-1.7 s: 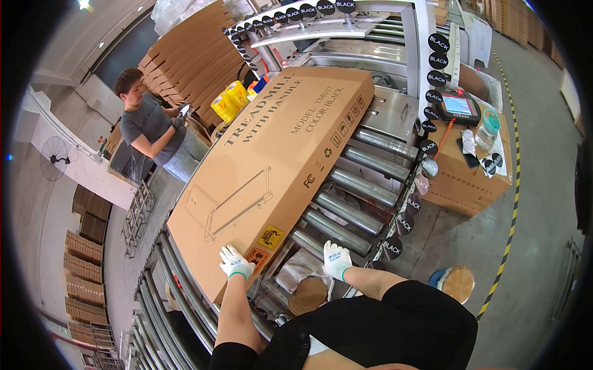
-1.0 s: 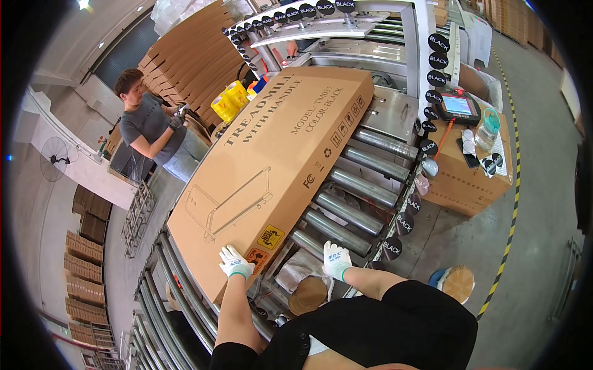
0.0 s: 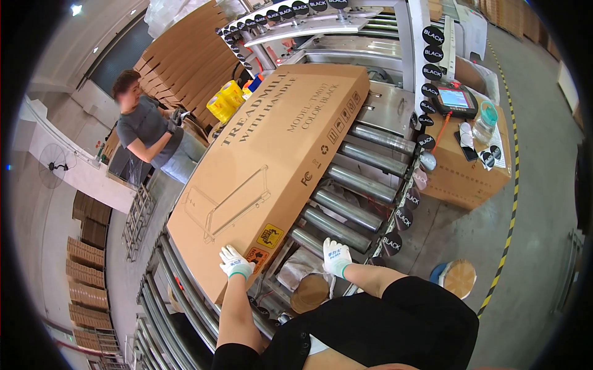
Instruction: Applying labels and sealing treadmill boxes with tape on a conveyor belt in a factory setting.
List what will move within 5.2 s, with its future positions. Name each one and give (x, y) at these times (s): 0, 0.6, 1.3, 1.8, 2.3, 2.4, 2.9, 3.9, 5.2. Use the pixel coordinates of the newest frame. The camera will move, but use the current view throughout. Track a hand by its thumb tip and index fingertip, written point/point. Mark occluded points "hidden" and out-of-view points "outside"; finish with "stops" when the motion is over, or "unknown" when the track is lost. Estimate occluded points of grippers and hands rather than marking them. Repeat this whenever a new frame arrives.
large cardboard treadmill box: (271, 161) (271, 161) (271, 161) (271, 161) (271, 161) (271, 161) (264, 163) (253, 154) (346, 77)
right hand: (324, 263)/(330, 238) (325, 262)/(331, 238) (329, 259)/(331, 237) (328, 261)/(333, 237) (329, 261)/(335, 237) (330, 261)/(335, 237) (327, 264)/(334, 240) (324, 258)/(320, 231) (339, 269)/(346, 252)

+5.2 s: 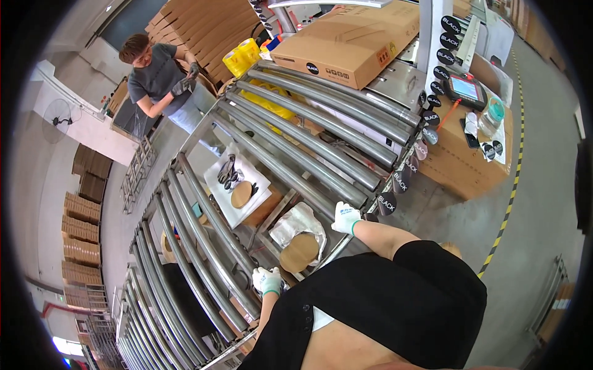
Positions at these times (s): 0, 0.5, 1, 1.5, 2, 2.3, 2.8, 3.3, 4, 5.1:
left hand: (276, 269)/(261, 270) (294, 273)/(281, 272) (303, 272)/(296, 271) (305, 273)/(301, 272) (306, 275)/(302, 273) (306, 272)/(303, 269) (309, 269)/(307, 268) (264, 268)/(258, 270) (267, 267)/(252, 274) (268, 268)/(249, 277)
right hand: (333, 224)/(342, 208) (337, 219)/(342, 202) (334, 223)/(343, 201) (335, 224)/(344, 201) (333, 225)/(343, 201) (334, 225)/(344, 200) (337, 225)/(345, 198) (337, 219)/(343, 195) (330, 213)/(337, 188) (329, 216)/(338, 192)

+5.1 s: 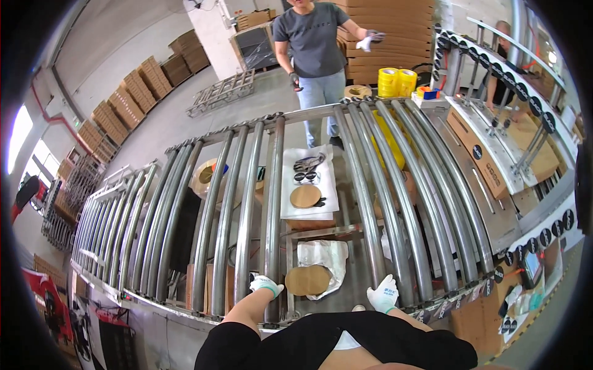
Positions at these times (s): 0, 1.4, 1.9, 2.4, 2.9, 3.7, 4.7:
left hand: (283, 286)/(259, 277) (283, 285)/(262, 278) (282, 281)/(265, 281) (310, 242)/(316, 234) (281, 293)/(282, 293) (278, 284)/(263, 288) (280, 287)/(266, 292)
right hand: (370, 290)/(392, 276) (348, 242)/(366, 230) (371, 214)/(369, 217) (190, 258)/(167, 228) (355, 284)/(346, 272) (371, 287)/(391, 269) (318, 204)/(325, 190)

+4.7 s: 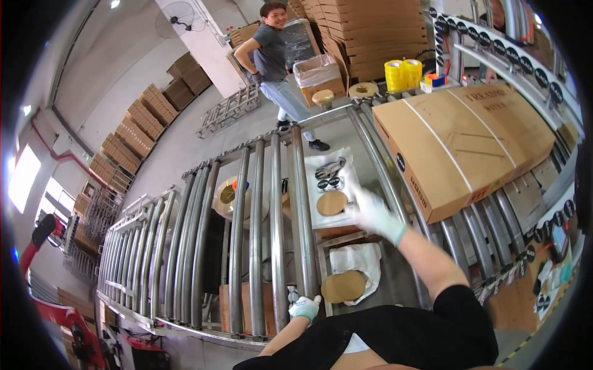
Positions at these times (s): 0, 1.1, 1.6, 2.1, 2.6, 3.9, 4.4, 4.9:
large cardboard treadmill box: (477, 139) (477, 139) (477, 139) (477, 139) (474, 157) (440, 150) (434, 150) (434, 150)
left hand: (318, 297)/(303, 304) (309, 288)/(306, 290) (313, 278)/(317, 273) (347, 270)/(343, 260) (362, 237)/(353, 201) (364, 243)/(355, 205) (366, 243)/(354, 205) (362, 238)/(350, 202)
right hand: (348, 210)/(352, 194) (373, 255)/(374, 245) (406, 253)/(404, 249) (390, 253)/(388, 253) (441, 185)/(446, 194) (441, 189)/(453, 198) (442, 190)/(454, 199) (440, 187)/(449, 197)

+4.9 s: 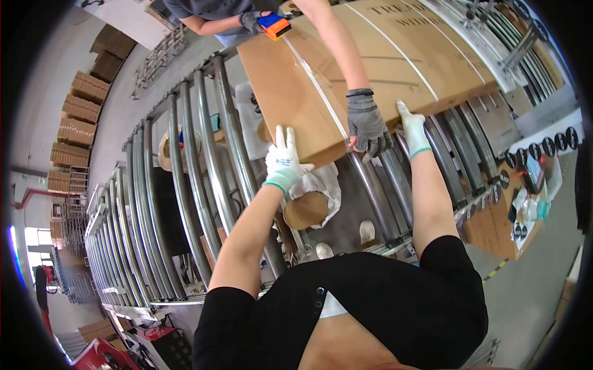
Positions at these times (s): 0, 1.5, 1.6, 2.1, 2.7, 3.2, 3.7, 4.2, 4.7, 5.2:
orange and blue tape dispenser: (273, 25) (273, 25) (273, 25) hidden hidden (339, 172) (352, 187) (376, 207) (261, 164) (268, 201)
left hand: (310, 167)/(289, 127) (339, 155)/(351, 148) (337, 155)/(350, 148) (330, 163)/(346, 155) (326, 166)/(343, 160) (322, 161)/(337, 156) (322, 164)/(335, 157) (311, 171)/(324, 158) (215, 179)/(230, 174) (241, 176)/(253, 172)
right hand: (400, 102)/(412, 113) (408, 105)/(422, 113) (407, 105)/(418, 112) (339, 162)/(334, 167) (334, 150)/(325, 147) (343, 168)/(335, 168) (356, 191)/(346, 192) (387, 201)/(372, 208) (283, 170)/(273, 136) (304, 228)/(282, 191)

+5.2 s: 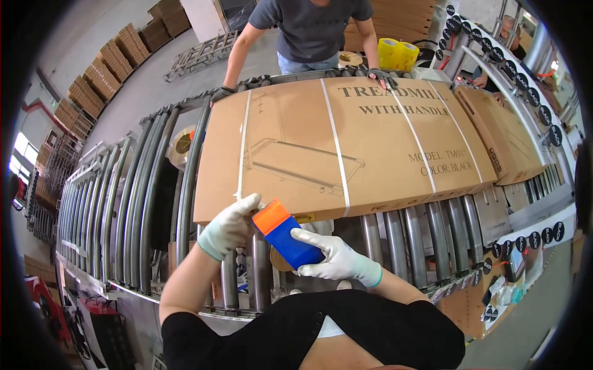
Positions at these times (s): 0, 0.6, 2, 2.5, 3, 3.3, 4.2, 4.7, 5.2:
large cardboard treadmill box: (357, 146) (357, 146) (357, 146) (357, 146) (357, 146) (338, 169) (366, 172) (367, 179) (368, 192)
orange and blue tape dispenser: (287, 237) (331, 137) hidden hidden (302, 79) (302, 79) (302, 79) (302, 79) hidden
left hand: (263, 207)/(273, 207) (311, 90)/(308, 93) (315, 215)/(326, 197) (310, 217)/(323, 198) (313, 214)/(322, 192) (310, 214)/(318, 193) (320, 216)/(322, 191) (364, 216)/(359, 192) (378, 224)/(373, 206)
right hand: (304, 270)/(294, 233) (326, 162)/(335, 145) (312, 247)/(312, 237) (319, 260)/(320, 246) (324, 247)/(330, 233) (326, 246)/(332, 232) (458, 213)/(459, 230) (453, 210)/(458, 231) (451, 211)/(456, 230)

